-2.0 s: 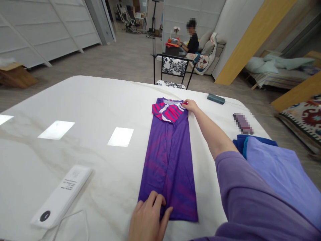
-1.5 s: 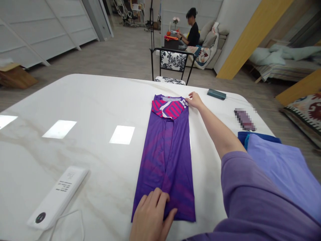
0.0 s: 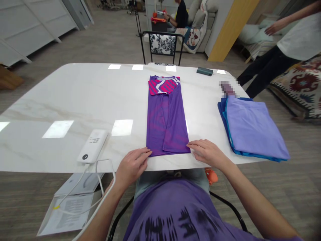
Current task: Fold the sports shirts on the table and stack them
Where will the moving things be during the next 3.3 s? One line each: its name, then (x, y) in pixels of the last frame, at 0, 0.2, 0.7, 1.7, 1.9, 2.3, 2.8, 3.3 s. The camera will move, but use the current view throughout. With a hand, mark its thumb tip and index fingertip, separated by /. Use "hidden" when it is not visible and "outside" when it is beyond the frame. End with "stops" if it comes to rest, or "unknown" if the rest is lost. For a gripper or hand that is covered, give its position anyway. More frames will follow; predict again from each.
purple jersey with pink striped sleeve: (167, 116) (166, 117) (171, 140) (168, 128) (167, 128) (164, 127) (194, 115) (256, 127)
left hand: (145, 160)/(153, 153) (146, 157)/(151, 152) (150, 194)/(153, 195) (165, 115)/(161, 106) (164, 116)/(160, 109) (153, 107)/(148, 108) (198, 107)/(192, 96) (252, 100)/(244, 95)
right hand: (195, 151)/(187, 148) (192, 152)/(185, 151) (209, 186)/(204, 188) (174, 109)/(174, 101) (173, 113)/(176, 104) (179, 105)/(181, 104) (271, 109)/(267, 104) unknown

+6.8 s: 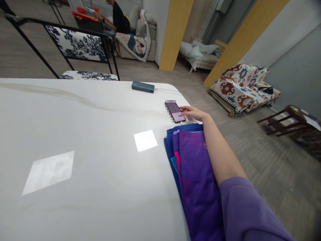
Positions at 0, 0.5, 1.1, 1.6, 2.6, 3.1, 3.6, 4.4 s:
purple jersey with pink striped sleeve: (200, 178) (200, 178) (219, 198) (206, 182) outside hidden outside (54, 227)
right hand: (182, 115)/(177, 110) (187, 102)/(189, 102) unknown

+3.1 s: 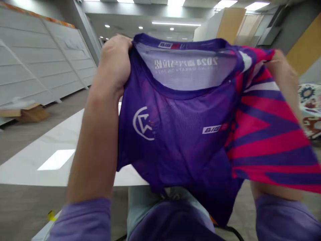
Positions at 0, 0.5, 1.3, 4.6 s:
purple jersey with pink striped sleeve: (188, 127) (167, 150) (165, 140) (131, 124)
lavender printed T-shirt: (213, 132) (213, 132) (213, 132) (170, 167)
right hand: (250, 64)/(244, 60) (181, 106)/(184, 110) (176, 135)/(178, 125) (220, 120)/(219, 119)

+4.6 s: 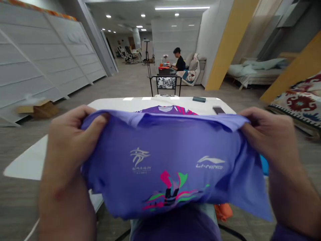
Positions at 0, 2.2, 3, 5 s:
lavender printed T-shirt: (173, 167) (204, 155) stops
blue PEAK T-shirt: (264, 165) (256, 179) (230, 188) (188, 175)
left hand: (113, 109)/(109, 114) (225, 160)/(234, 173) (196, 150)/(196, 147) (119, 98)/(126, 107)
right hand: (233, 119)/(231, 118) (247, 239)/(242, 229) (272, 161)/(262, 149) outside

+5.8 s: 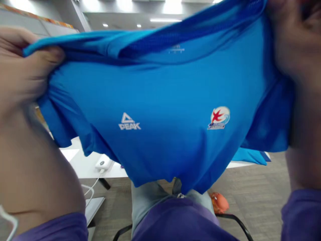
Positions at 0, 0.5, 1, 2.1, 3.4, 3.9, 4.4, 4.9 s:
blue PEAK T-shirt: (168, 124) (161, 141) (160, 144) (153, 137) stops
blue PEAK T-shirt: (249, 157) (249, 157) (249, 157) (246, 130) (250, 138) (239, 149) (215, 142) (154, 153)

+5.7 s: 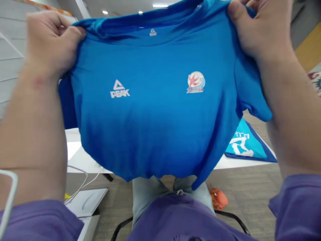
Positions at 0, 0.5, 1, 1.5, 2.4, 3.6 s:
blue PEAK T-shirt: (158, 100) (163, 133) (165, 136) (158, 134) stops
turquoise T-shirt with white print: (245, 143) (245, 143) (245, 143) (243, 130) (227, 181) (284, 86)
left hand: (86, 38)/(83, 40) (147, 94)/(144, 96) (153, 102)/(150, 102) (175, 139)/(169, 131) (228, 150)/(223, 144) outside/(186, 19)
right hand: (227, 8)/(232, 11) (180, 91)/(182, 92) (176, 105)/(178, 103) (211, 118)/(214, 114) (253, 175)/(245, 169) outside

